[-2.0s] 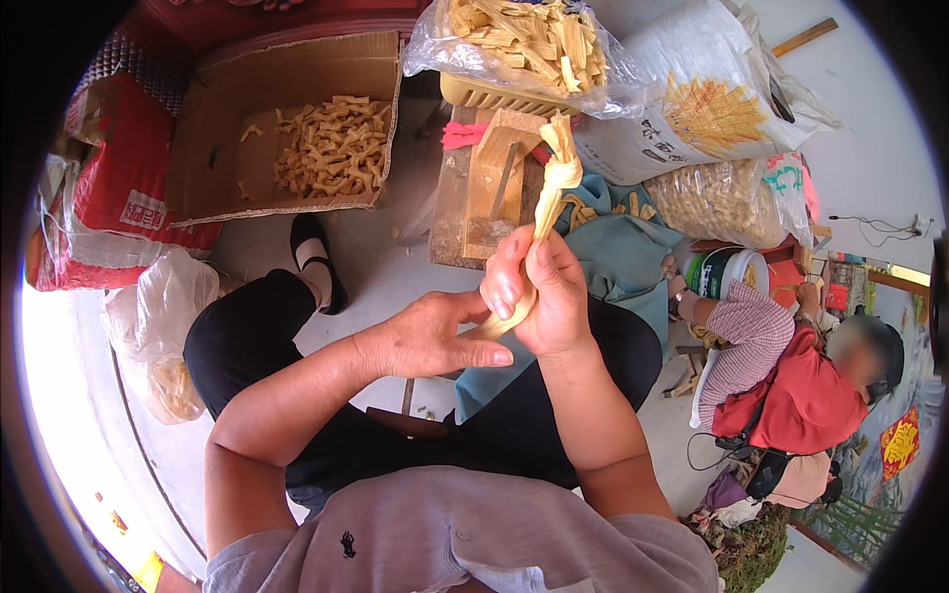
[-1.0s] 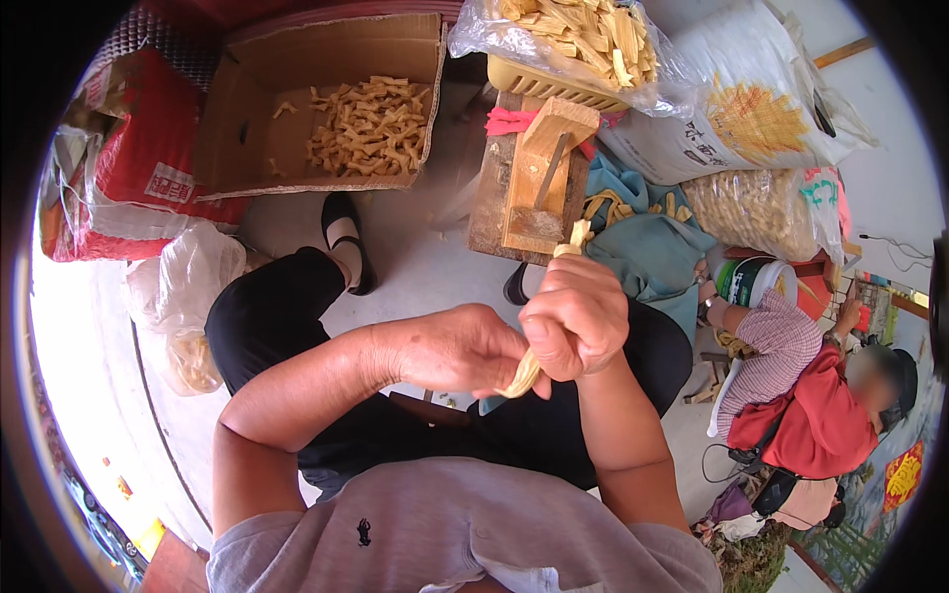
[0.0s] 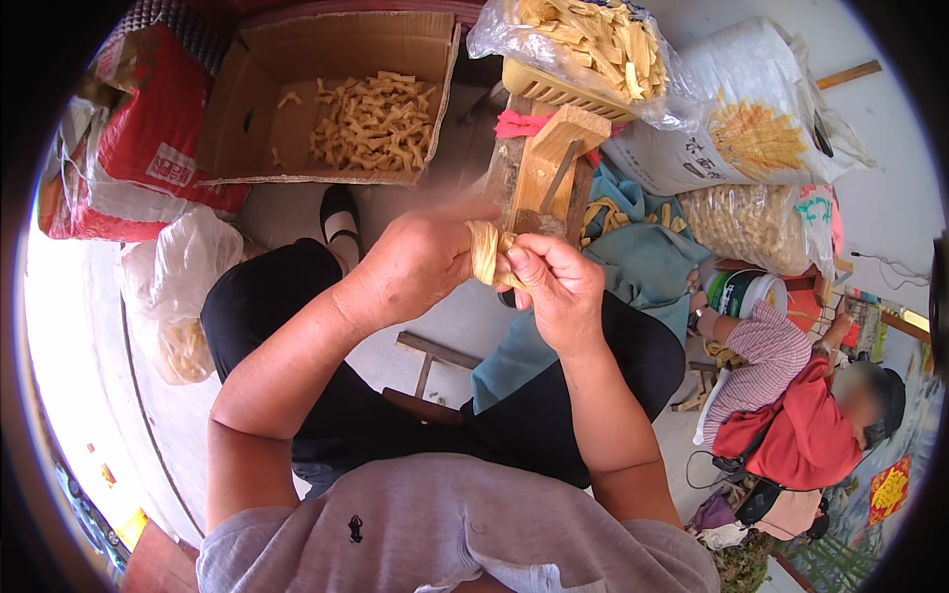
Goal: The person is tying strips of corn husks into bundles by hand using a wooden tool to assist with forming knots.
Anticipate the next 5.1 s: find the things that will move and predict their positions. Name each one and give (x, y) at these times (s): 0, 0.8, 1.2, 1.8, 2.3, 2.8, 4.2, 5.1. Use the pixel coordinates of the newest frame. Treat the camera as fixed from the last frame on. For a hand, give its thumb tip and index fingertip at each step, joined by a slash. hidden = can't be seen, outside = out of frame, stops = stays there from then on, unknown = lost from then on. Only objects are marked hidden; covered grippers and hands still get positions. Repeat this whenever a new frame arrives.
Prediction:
short yellow husk strip: (491, 255) (487, 237) (516, 225) (497, 189) (469, 187) hidden hidden hidden
long yellow husk strip: hidden hidden hidden hidden hidden hidden (707, 345) (661, 323)
left hand: (483, 261)/(491, 244) (445, 195)/(456, 198) (510, 211)/(507, 210) (514, 187)/(508, 198) (492, 182)/(500, 189) (364, 127)/(396, 128) (586, 299)/(596, 269) (669, 336)/(669, 320)
right hand: (512, 253)/(504, 254) (554, 232)/(534, 244) (567, 227)/(564, 227) (592, 201)/(588, 186) (547, 237)/(561, 190) (620, 269)/(622, 260) (718, 345)/(693, 347) (646, 370)/(645, 348)

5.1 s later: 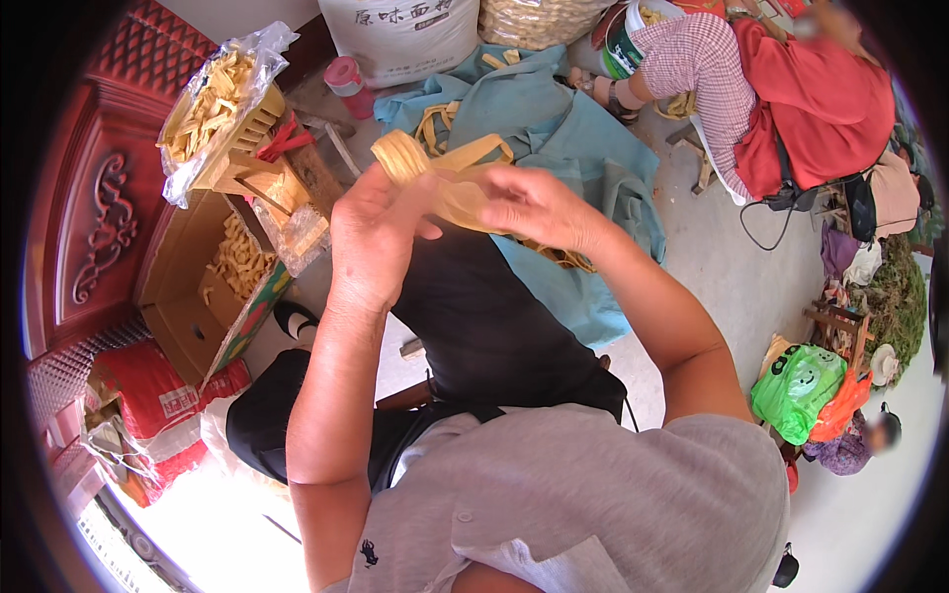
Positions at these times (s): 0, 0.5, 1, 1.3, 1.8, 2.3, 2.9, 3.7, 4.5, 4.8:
long yellow husk strip: (430, 170) (427, 159) (331, 190) (554, 60) (440, 147) (330, 230) (325, 182) (286, 298) (278, 262) (276, 278)
left hand: (428, 175)/(433, 160) (421, 181)/(427, 166) (177, 242)/(218, 135) (454, 221)/(422, 142) (244, 265)/(235, 235) (228, 330)/(222, 311) (265, 254)/(246, 222) (305, 318)/(300, 286) (283, 274)/(280, 254) (254, 273)/(255, 263)
right hand: (474, 215)/(474, 195) (518, 174)/(528, 167) (487, 254)/(493, 244) (598, 173)/(535, 232) outside (445, 109)/(463, 88) (261, 266)/(288, 266) (264, 256)/(290, 254) (278, 270)/(288, 260) (273, 257)/(303, 280)

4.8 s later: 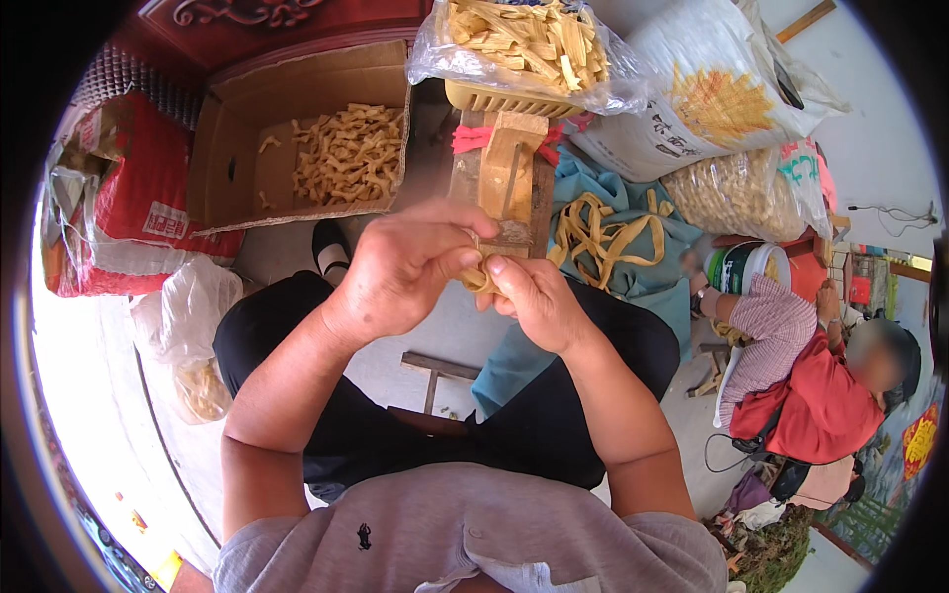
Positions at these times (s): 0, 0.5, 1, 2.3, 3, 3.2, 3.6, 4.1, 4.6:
long yellow husk strip: (477, 274) (463, 256) (506, 204) (483, 250) (471, 256) (486, 285) (531, 209) (475, 273) (472, 290)
bunch of yellow husk knots: hidden hidden hidden (450, 276) (382, 257) (427, 276) (453, 224) (435, 259) (430, 316)
left hand: (464, 250)/(475, 243) (474, 270)/(468, 256) (480, 192)/(474, 195) (475, 266)/(489, 238) (437, 227)/(441, 219) (477, 262)/(470, 247) (482, 198)/(482, 195) (469, 233)/(476, 237) (470, 323)/(483, 294)
right hand: (494, 254)/(485, 292) (493, 260)/(486, 299) (526, 197)/(552, 203) (509, 244)/(496, 241) (518, 245)/(499, 308) (488, 257)/(486, 297) (529, 205)/(544, 207) (498, 245)/(491, 221) (475, 278)/(478, 289)

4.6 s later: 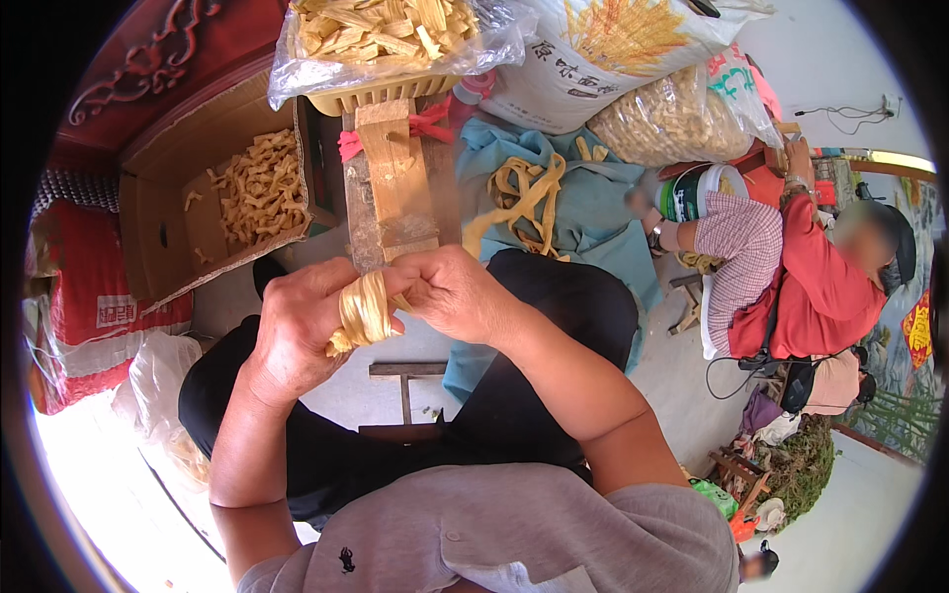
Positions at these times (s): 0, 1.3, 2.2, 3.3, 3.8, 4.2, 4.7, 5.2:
long yellow husk strip: (378, 301) (376, 267) (399, 214) (402, 297) (379, 269) (380, 294) (390, 286) (406, 199)
bunch of yellow husk knots: (341, 341) (308, 296) (355, 253) (375, 336) (366, 300) (328, 316) (334, 311) (370, 236)
left hand: (385, 335)/(386, 303) (342, 265)/(345, 257) (382, 217)/(382, 228) (405, 340)/(396, 319) (376, 291)/(376, 256) (350, 277)/(358, 264) (369, 275)/(367, 263) (374, 201)/(374, 194)
right hand: (378, 288)/(387, 297) (392, 261)/(403, 293) (408, 216)/(423, 218) (401, 272)/(417, 284) (392, 255)/(391, 267) (384, 270)/(402, 308) (388, 270)/(403, 298) (421, 192)/(445, 186)

